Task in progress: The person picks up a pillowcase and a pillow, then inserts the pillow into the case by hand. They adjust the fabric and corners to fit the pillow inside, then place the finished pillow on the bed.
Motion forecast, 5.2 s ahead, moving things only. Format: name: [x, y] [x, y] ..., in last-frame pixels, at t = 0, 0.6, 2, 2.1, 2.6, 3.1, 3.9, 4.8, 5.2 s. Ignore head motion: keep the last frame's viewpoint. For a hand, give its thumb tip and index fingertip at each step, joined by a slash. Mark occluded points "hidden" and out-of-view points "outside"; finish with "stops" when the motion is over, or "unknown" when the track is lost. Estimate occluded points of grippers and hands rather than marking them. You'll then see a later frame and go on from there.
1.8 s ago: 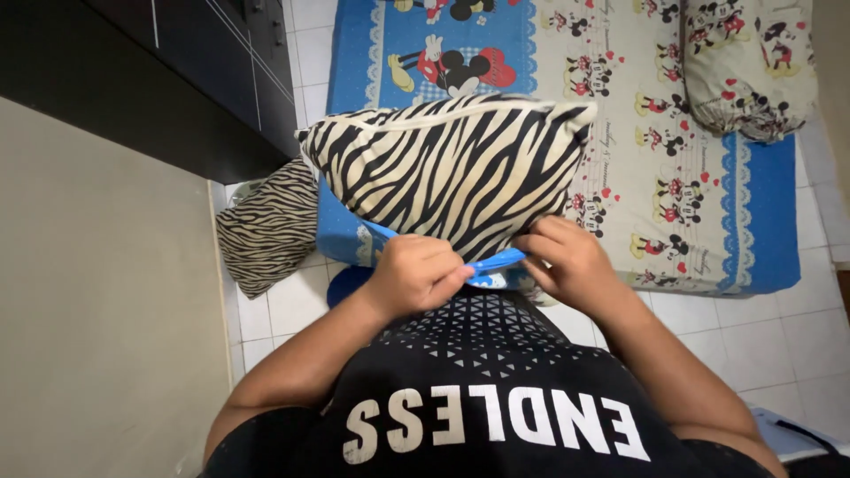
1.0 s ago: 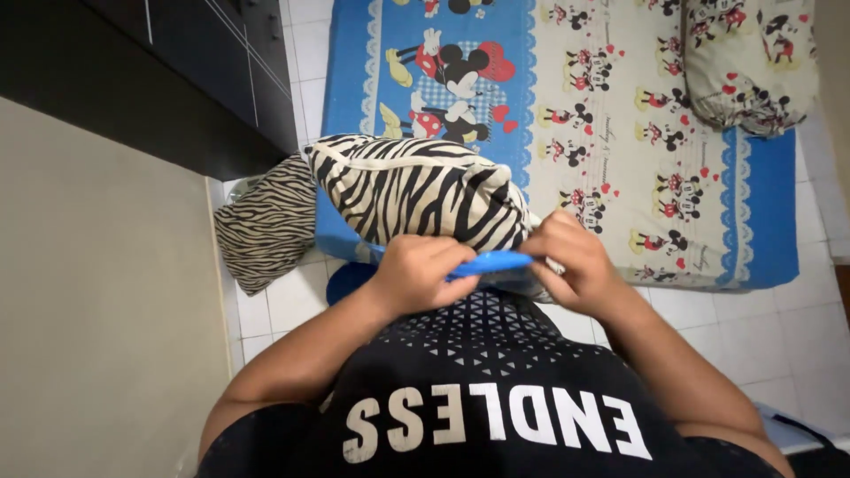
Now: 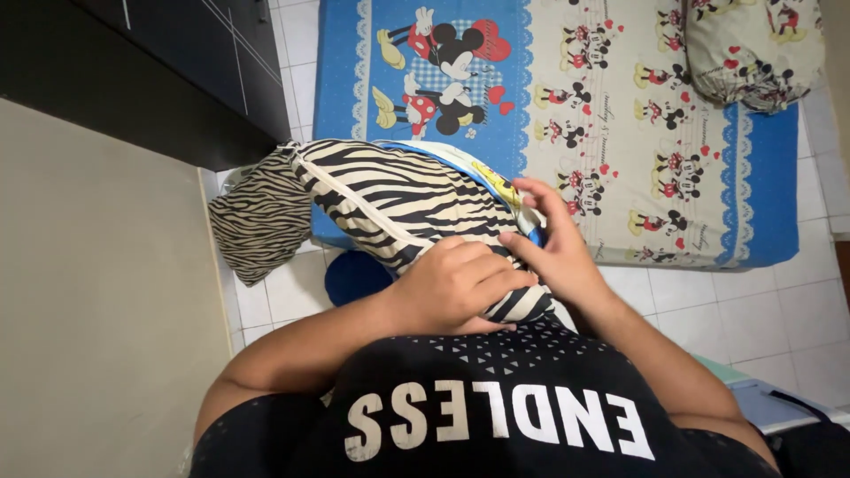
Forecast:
zebra-striped pillow: [412, 215] [406, 208] [429, 257] [420, 253] [441, 282] [432, 283] [449, 253] [373, 295] [394, 316]
blue and cream Mickey Mouse pillowcase: [494, 193] [479, 196] [456, 208] [456, 203] [453, 220] [441, 215] [425, 213] [349, 264] [363, 259]
left hand: [522, 324]/[529, 277] [521, 327]/[534, 294] [448, 246]/[456, 230] [458, 243]/[466, 240] [428, 258]/[427, 248] [444, 257]/[422, 250] [392, 214]/[396, 227] [292, 258]/[299, 251] [328, 268]/[328, 256]
right hand: [500, 236]/[516, 181] [512, 256]/[500, 252] [525, 279]/[512, 248] [526, 278]/[518, 238] [526, 277]/[500, 249] [500, 248]/[480, 247] [490, 203]/[471, 208] [382, 256]/[386, 266] [382, 259]/[382, 274]

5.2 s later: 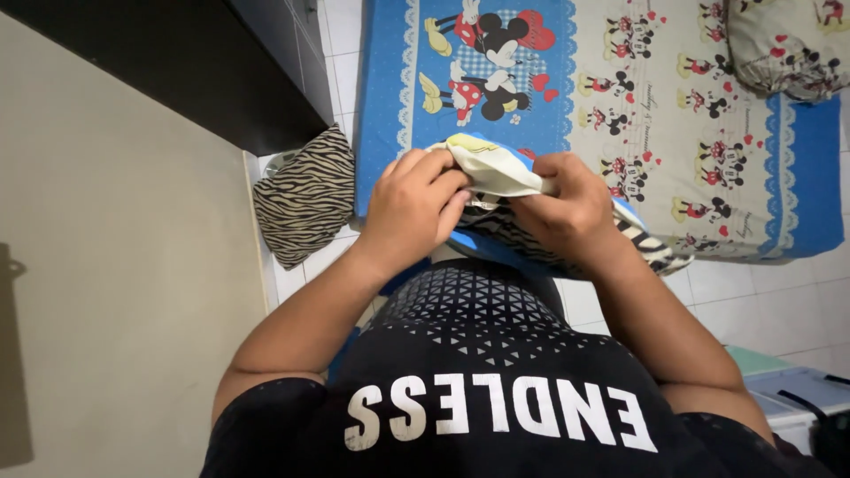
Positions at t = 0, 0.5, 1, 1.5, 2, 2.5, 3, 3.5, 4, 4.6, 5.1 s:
zebra-striped pillow: [531, 239] [593, 240] [639, 222] [645, 207] [567, 228] [520, 232] [544, 214] [514, 219] hidden hidden hidden
blue and cream Mickey Mouse pillowcase: [502, 183] [511, 197] [515, 196] [517, 199] [507, 196] [492, 199] [490, 181] [461, 183] [461, 188] [508, 184] [522, 181]
left hand: [466, 193]/[464, 183] [490, 227]/[493, 223] [512, 213]/[505, 168] [491, 233]/[480, 193] [475, 240]/[463, 200] [538, 236]/[518, 186] [503, 192]/[512, 192] [476, 181]/[484, 192] [497, 217]/[499, 232] [569, 222]/[557, 246] [567, 201]/[569, 225]
right hand: [522, 182]/[521, 198] [530, 188]/[534, 206] [534, 179]/[545, 199] [591, 158]/[599, 181] [636, 167]/[611, 175] [548, 174]/[540, 180] [605, 150]/[592, 167] [583, 184]/[570, 187] [582, 170]/[580, 203] [613, 156]/[607, 178] [614, 164]/[633, 140]

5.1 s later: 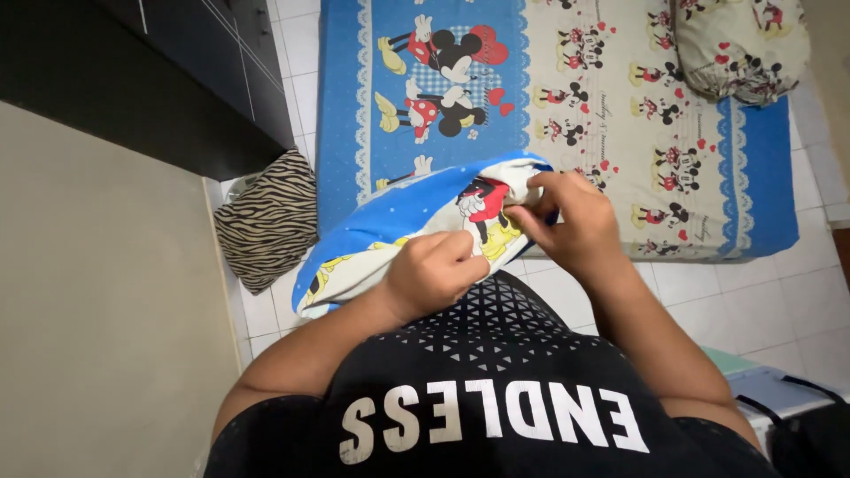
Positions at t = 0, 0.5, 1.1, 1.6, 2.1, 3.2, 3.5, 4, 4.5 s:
zebra-striped pillow: hidden hidden [473, 299] hidden hidden hidden hidden [358, 319] [376, 300]
blue and cream Mickey Mouse pillowcase: [422, 226] [423, 210] [432, 252] [436, 280] [410, 291] [445, 269] [455, 272] [456, 251] [460, 245]
left hand: [463, 247]/[471, 268] [472, 233]/[472, 256] [421, 294]/[403, 322] [335, 357]/[323, 333] [301, 275]/[304, 264] [359, 314]/[359, 318] [363, 280]/[349, 243] [312, 213]/[324, 201] [395, 317]/[385, 266]
right hand: [516, 202]/[529, 180] [521, 190]/[515, 166] [482, 227]/[483, 242] [349, 292]/[353, 290] [330, 307]/[342, 302] [381, 257]/[409, 251] [366, 268]/[381, 266] [421, 261]/[427, 278] [430, 265]/[420, 260]

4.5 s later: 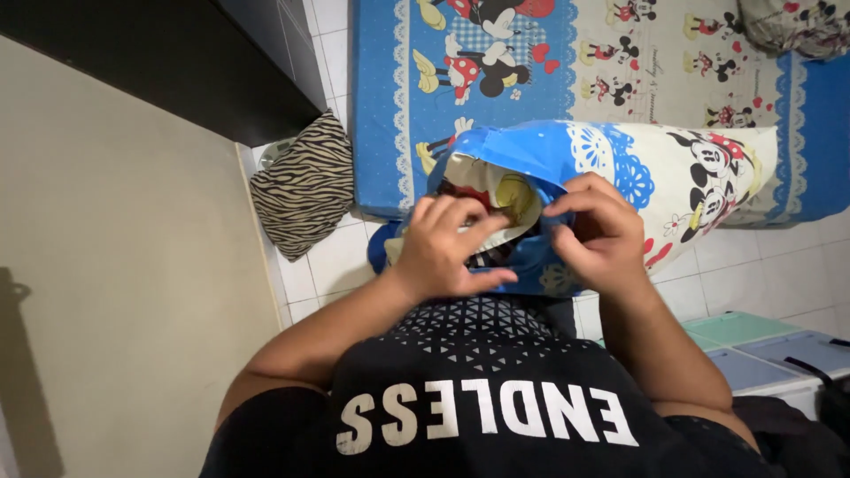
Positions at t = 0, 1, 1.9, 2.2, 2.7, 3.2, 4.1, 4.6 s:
blue and cream Mickey Mouse pillowcase: [591, 197] [577, 210] [551, 228] [563, 220] [593, 221] [595, 215] [492, 199] [499, 209]
left hand: [518, 272]/[502, 221] [470, 286]/[456, 296] [471, 265]/[466, 246] [425, 244]/[433, 231] [498, 295]/[500, 243] [459, 213]/[432, 199] [591, 277]/[544, 253] [442, 230]/[443, 214]
right hand: [551, 219]/[545, 213] [507, 235]/[522, 165] [575, 212]/[604, 204] [668, 197]/[699, 217] [732, 214]/[759, 240] [730, 223]/[750, 238] [536, 266]/[554, 196] [605, 243]/[564, 233]

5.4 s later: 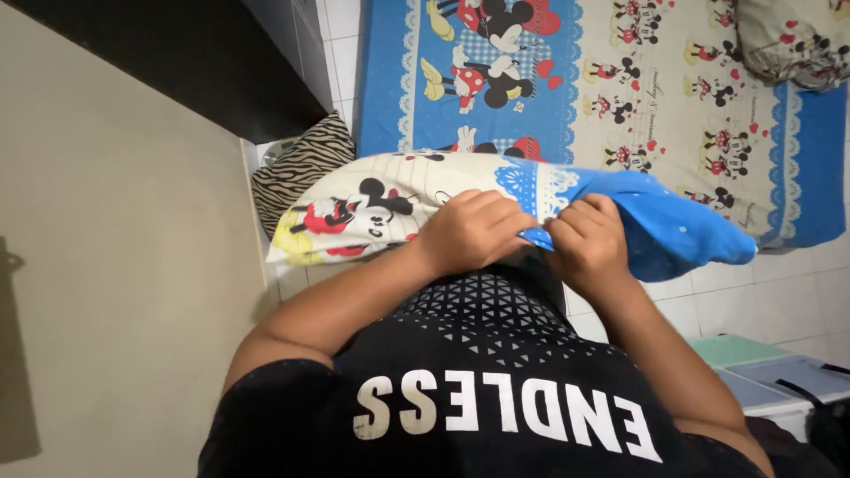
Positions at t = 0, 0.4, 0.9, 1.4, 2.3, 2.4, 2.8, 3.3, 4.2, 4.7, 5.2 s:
blue and cream Mickey Mouse pillowcase: [505, 206] [527, 207] [495, 194] [490, 192] [458, 204] [453, 200] [449, 193] [478, 200] [561, 210] [571, 214] [570, 221]
left hand: [527, 240]/[527, 218] [406, 179]/[422, 165] [529, 229]/[504, 221] [484, 234]/[492, 189] [520, 224]/[538, 220] [516, 225]/[541, 219] [518, 228]/[542, 237] [511, 251]/[521, 197] [523, 245]/[518, 212] [463, 198]/[442, 155] [455, 249]/[444, 169]
right hand: [544, 225]/[549, 230] [598, 247]/[609, 257] [514, 259]/[542, 187] [541, 234]/[558, 226] [632, 225]/[621, 211] [626, 227]/[622, 209] [572, 262]/[594, 248] [623, 256]/[639, 260] [568, 219]/[564, 211] [570, 220]/[576, 213] [553, 223]/[547, 222]

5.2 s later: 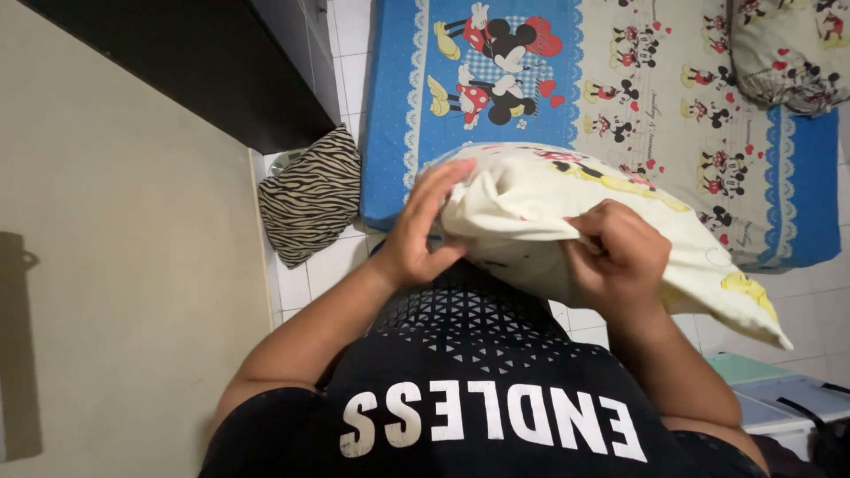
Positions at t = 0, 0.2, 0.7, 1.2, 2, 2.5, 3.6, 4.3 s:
blue and cream Mickey Mouse pillowcase: [584, 226] [580, 227] [579, 221] [575, 220] [507, 201] [519, 206] outside outside
left hand: [472, 251]/[463, 175] [481, 214]/[465, 209] [482, 242]/[473, 227] [439, 218]/[430, 213] [393, 176]/[394, 165] [523, 229]/[514, 150] outside outside
right hand: [567, 228]/[562, 227] [554, 234]/[553, 230] [524, 242]/[530, 234] [508, 267]/[513, 234] [597, 221]/[612, 182] [634, 178]/[628, 181] [847, 330]/outside outside

